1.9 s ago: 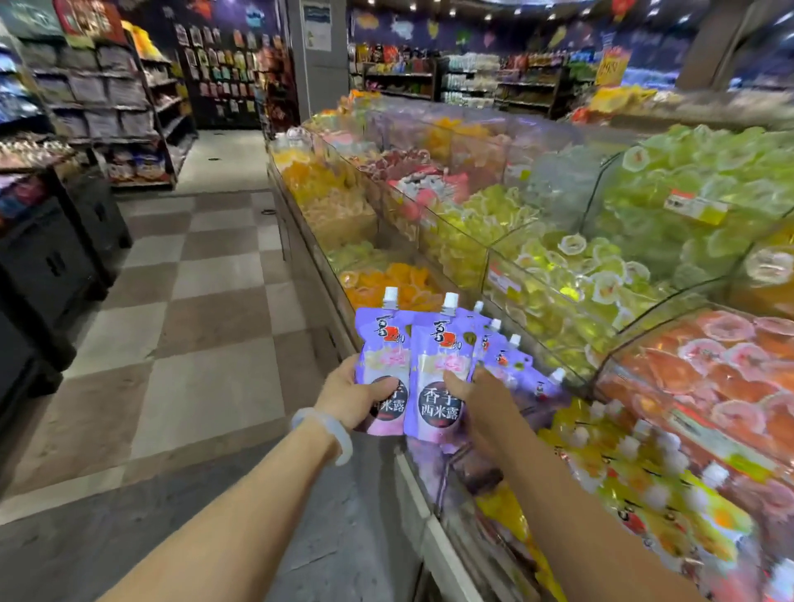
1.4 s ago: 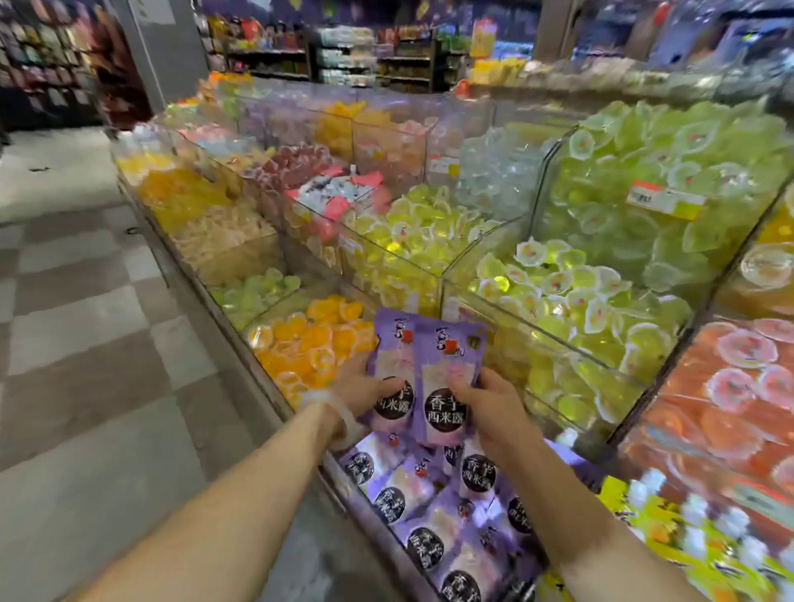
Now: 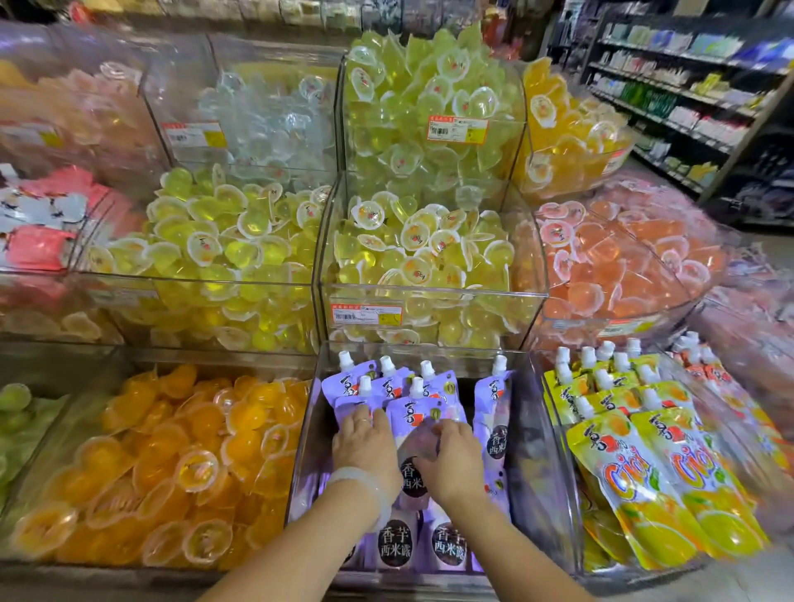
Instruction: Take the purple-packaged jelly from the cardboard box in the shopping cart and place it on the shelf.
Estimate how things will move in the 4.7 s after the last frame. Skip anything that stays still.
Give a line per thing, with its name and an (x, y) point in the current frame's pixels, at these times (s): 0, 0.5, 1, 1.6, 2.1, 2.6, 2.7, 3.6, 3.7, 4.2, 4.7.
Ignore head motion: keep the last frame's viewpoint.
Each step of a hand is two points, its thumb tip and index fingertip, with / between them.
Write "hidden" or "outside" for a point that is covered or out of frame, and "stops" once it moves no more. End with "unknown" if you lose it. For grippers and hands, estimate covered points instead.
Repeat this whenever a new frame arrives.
purple jelly pouch: (363, 434) (396, 466) hidden hidden hidden hidden hidden hidden hidden hidden hidden
purple jelly pouch: (416, 449) (446, 450) hidden hidden hidden hidden hidden hidden hidden hidden hidden
left hand: (388, 460)/(375, 403) (604, 452)/(594, 384) outside outside outside outside outside outside outside outside outside
right hand: (422, 449)/(432, 426) (647, 466)/(649, 406) outside outside outside outside outside outside outside outside outside

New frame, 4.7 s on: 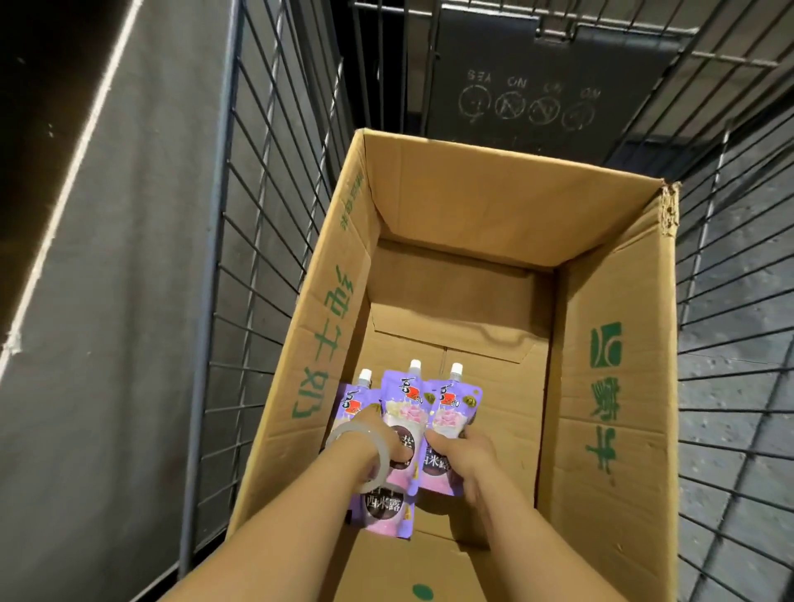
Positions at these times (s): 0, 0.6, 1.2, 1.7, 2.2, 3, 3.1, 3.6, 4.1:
purple jelly pouch: (403, 428) (425, 350) hidden hidden hidden hidden hidden hidden hidden
purple jelly pouch: (447, 434) (540, 346) hidden hidden hidden hidden hidden hidden hidden
left hand: (402, 447)/(374, 408) (440, 417)/(423, 346) unknown
right hand: (425, 440)/(433, 432) (511, 374)/(526, 338) unknown

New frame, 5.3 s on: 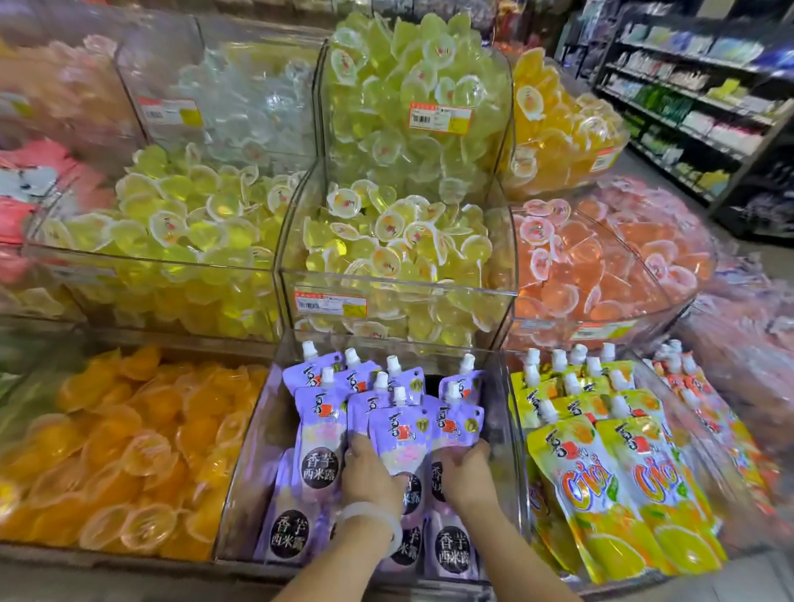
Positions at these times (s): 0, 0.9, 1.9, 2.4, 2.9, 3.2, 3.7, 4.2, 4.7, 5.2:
left hand: (403, 471)/(357, 438) (372, 494)/(391, 435) outside outside outside outside outside outside outside outside
right hand: (447, 458)/(466, 451) (442, 489)/(440, 433) outside outside outside outside outside outside outside outside

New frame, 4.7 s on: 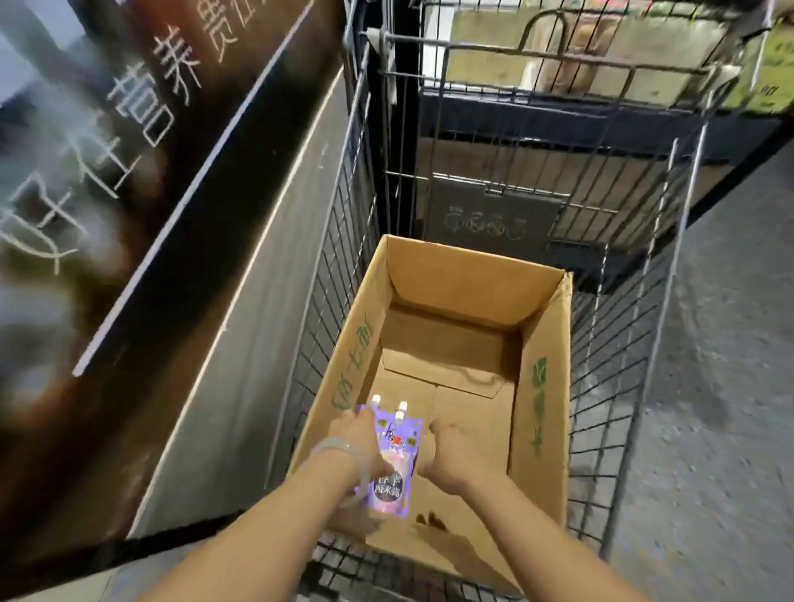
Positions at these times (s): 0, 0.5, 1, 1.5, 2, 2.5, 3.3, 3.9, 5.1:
purple jelly pouch: (366, 428) (370, 440) (421, 451) (421, 434) (367, 465) outside hidden hidden hidden
purple jelly pouch: (393, 465) (393, 465) (450, 464) (453, 440) (447, 487) hidden hidden hidden hidden
left hand: (394, 468)/(371, 423) (398, 457)/(361, 419) (412, 452)/(403, 427) (431, 449)/(409, 428) (375, 488)/(368, 441) outside unknown
right hand: (422, 462)/(428, 428) (396, 452)/(387, 445) (447, 453)/(448, 444) (439, 435)/(447, 420) (444, 476)/(450, 453) outside unknown

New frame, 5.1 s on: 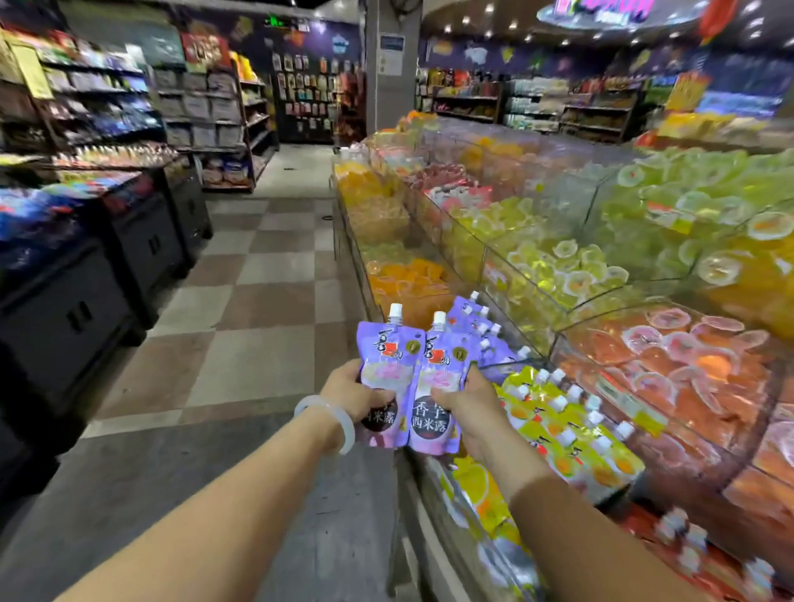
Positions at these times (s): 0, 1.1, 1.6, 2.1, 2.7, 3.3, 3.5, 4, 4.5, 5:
purple jelly pouch: (387, 384) (416, 308) (414, 330) (414, 324) (401, 297) hidden hidden hidden hidden hidden
purple jelly pouch: (438, 391) (434, 323) (416, 333) (415, 331) (415, 307) hidden hidden hidden hidden hidden
left hand: (391, 394)/(389, 373) (424, 326)/(422, 324) (419, 339)/(427, 339) (411, 342)/(439, 330) (459, 364)/(498, 351) outside unknown
right hand: (430, 396)/(435, 374) (442, 342)/(451, 336) (435, 352)/(442, 361) (422, 362)/(445, 350) (464, 381)/(506, 380) unknown

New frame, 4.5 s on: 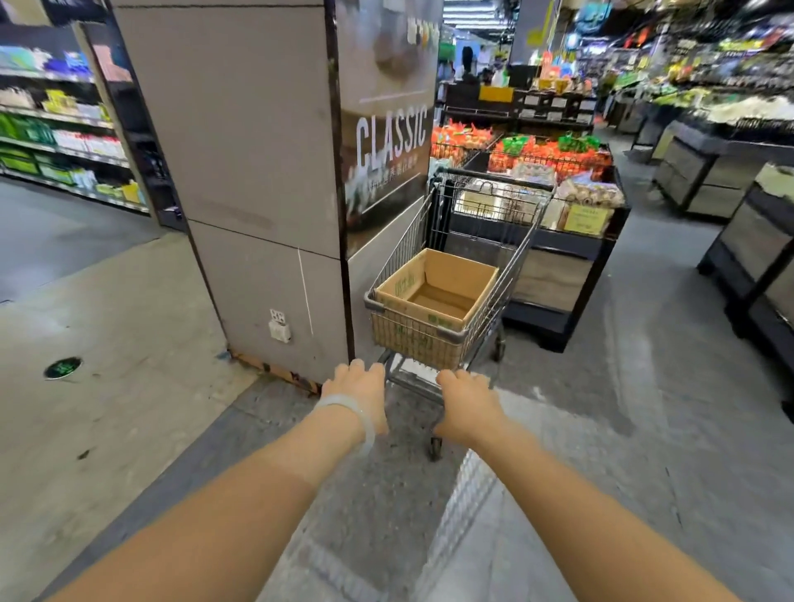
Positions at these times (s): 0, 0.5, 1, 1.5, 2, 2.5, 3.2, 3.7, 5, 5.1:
purple jelly pouch: hidden hidden (412, 272) (407, 317) (406, 337) (421, 300) (409, 231) (371, 246) hidden hidden
purple jelly pouch: hidden hidden (423, 276) (424, 319) (422, 342) (439, 307) (436, 231) (398, 241) hidden hidden
left hand: (386, 422)/(376, 378) (404, 293)/(399, 273) (413, 274)/(408, 264) (410, 322)/(403, 318) (408, 333)/(397, 332) (425, 302)/(421, 299) (416, 237)/(410, 231) (380, 253)/(372, 243) unknown
right hand: (442, 416)/(442, 381) (435, 298)/(437, 282) (439, 280)/(441, 272) (424, 325)/(428, 321) (415, 340)/(421, 343) (433, 313)/(437, 309) (430, 245)/(433, 235) (397, 254)/(392, 239) unknown

